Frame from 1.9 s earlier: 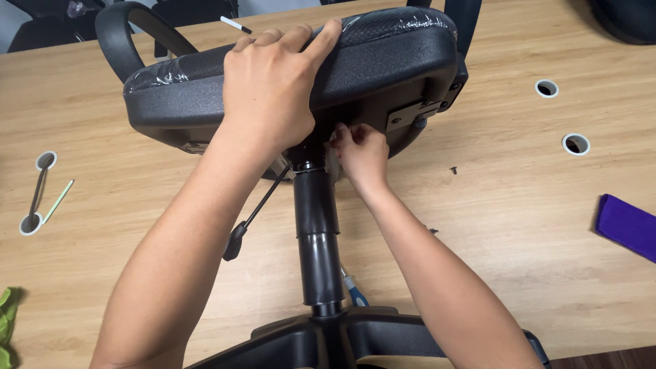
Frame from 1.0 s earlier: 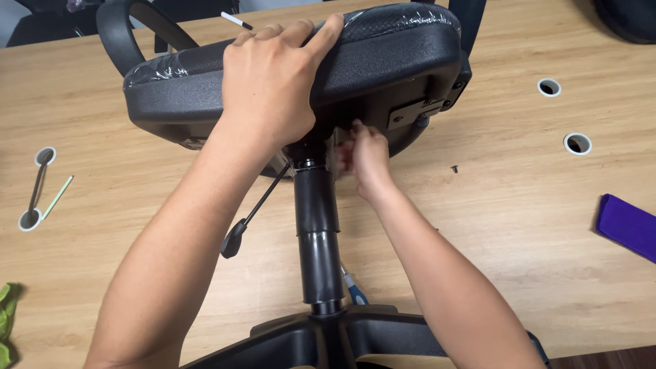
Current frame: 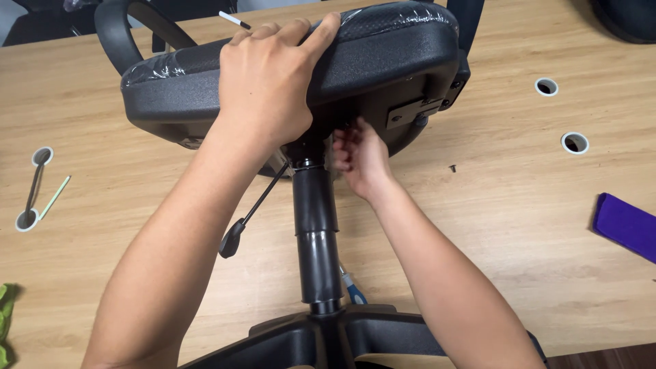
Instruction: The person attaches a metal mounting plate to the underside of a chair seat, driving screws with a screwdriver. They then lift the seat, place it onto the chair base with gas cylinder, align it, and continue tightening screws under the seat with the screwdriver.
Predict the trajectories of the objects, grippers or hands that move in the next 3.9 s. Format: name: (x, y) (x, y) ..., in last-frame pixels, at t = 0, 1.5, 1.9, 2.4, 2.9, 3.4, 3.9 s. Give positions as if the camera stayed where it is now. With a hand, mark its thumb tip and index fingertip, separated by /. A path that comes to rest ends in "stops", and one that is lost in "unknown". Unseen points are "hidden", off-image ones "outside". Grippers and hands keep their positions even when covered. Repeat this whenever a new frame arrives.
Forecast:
black office chair: (310, 152) (305, 152) (298, 152) (302, 143) (290, 142) (299, 144) (303, 147)
small black screw: (354, 122) (339, 121) stops
left hand: (285, 95)/(330, 11) (284, 94)/(321, 13) (250, 146)/(210, 13) (192, 113)/(140, 71) (175, 89)/(123, 46) (195, 87)/(137, 48) (202, 87)/(122, 52)
right hand: (357, 120)/(339, 132) (371, 71)/(355, 25) (343, 80)/(344, 36) (347, 75)/(350, 23) (370, 89)/(387, 27) (352, 125)/(359, 120) (428, 90)/(446, 70)

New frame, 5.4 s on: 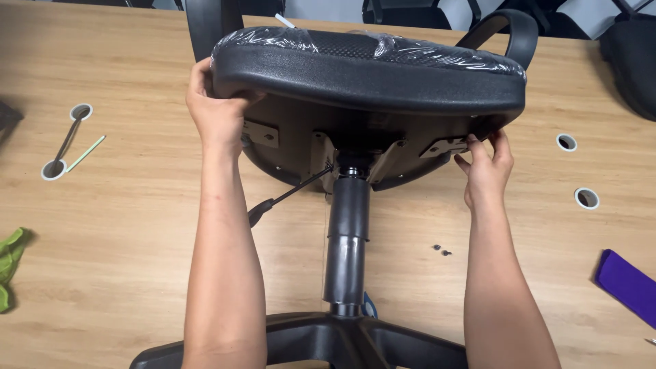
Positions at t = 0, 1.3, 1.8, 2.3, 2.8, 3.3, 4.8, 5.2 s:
small black screw: (446, 252) (446, 252) (446, 252) (392, 219) (344, 188) (299, 160) (309, 145) (309, 146)
left hand: (266, 90)/(229, 58) (259, 102)/(229, 71) (242, 99)/(218, 67) (245, 103)/(216, 73) (244, 106)/(219, 72) (248, 106)/(216, 74) stops
right hand: (471, 139)/(488, 121) (488, 147)/(497, 132) (491, 228)/(493, 227) (451, 252)/(454, 242) (433, 183)/(425, 180) (313, 159)/(312, 157) (324, 139)/(311, 140) (320, 146)/(316, 143)

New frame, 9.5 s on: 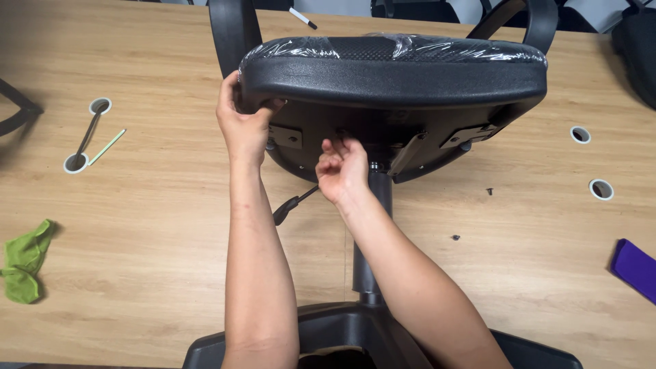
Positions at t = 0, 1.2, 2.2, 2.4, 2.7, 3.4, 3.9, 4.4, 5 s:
black office chair: (375, 153) (376, 156) (366, 149) (369, 151) (372, 150) (361, 142) (367, 140) stops
blue and grey screwdriver: hidden hidden (392, 282) (392, 282) (392, 282) (392, 278) (444, 214) (458, 206) (466, 200)
small black screw: (421, 136) (421, 136) (421, 136) (421, 136) (421, 136) (421, 136) (421, 136) (421, 136) (439, 125)
left hand: (279, 100)/(250, 68) (282, 105)/(257, 74) (288, 98)/(234, 41) (308, 103)/(289, 45) (391, 141)/(408, 120) (389, 186)/(391, 168) (409, 168)/(408, 162) (427, 156)/(429, 153) (427, 151)/(431, 149)
right hand: (341, 135)/(334, 137) (343, 142)/(338, 144) (405, 164)/(401, 165) (447, 209)/(449, 209) (445, 227)/(449, 219) (379, 270)/(386, 260) (421, 199)/(425, 207) (434, 198)/(429, 189) (439, 193)/(432, 182)

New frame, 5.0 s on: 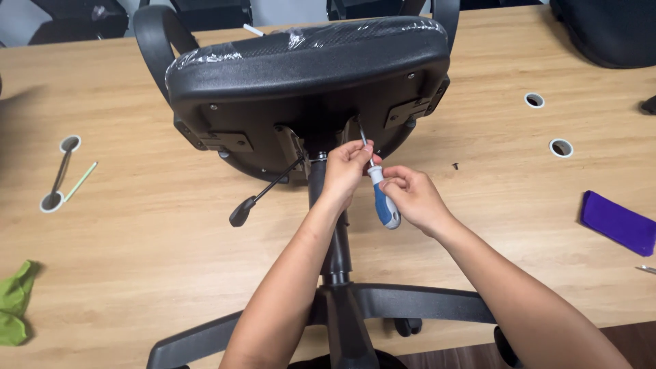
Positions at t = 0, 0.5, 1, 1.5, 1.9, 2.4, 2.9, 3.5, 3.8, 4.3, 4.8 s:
left hand: (369, 145)/(375, 143) (364, 145)/(371, 141) (372, 141)/(372, 145) (370, 138)/(375, 145) (367, 137)/(368, 143) (367, 133)/(364, 139) (367, 133)/(361, 135) (368, 134)/(374, 147) (371, 134)/(374, 147) (367, 144)/(370, 149) (369, 138)/(369, 145)
right hand: (383, 183)/(378, 174) (360, 206)/(375, 193) (377, 191)/(386, 183) (387, 187)/(376, 186) (374, 194)/(373, 192) (368, 207)/(377, 200) (381, 191)/(366, 200) (374, 211)/(383, 201) (369, 209)/(374, 202) (370, 211)/(382, 201) (383, 194)/(365, 195)

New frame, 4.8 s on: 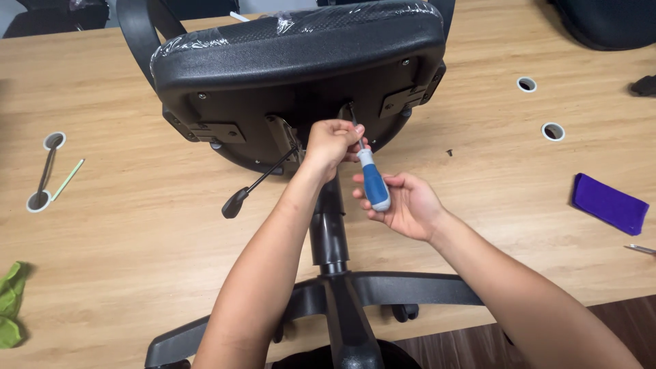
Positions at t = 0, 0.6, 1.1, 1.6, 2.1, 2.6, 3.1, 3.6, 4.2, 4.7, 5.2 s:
blue and grey screwdriver: (368, 165) (370, 169) (377, 166) (373, 167) (367, 169) (363, 170) (353, 170) (361, 174) (368, 174) (374, 171) (360, 181)
right hand: (376, 182)/(358, 183) (369, 191)/(377, 182) (389, 176)/(387, 172) (386, 170)/(375, 175) (362, 188)/(374, 172) (369, 180)/(373, 179) (363, 180)/(355, 185) (356, 198)/(368, 192) (365, 191)/(365, 187) (361, 188)/(364, 188) (343, 196)/(355, 208)

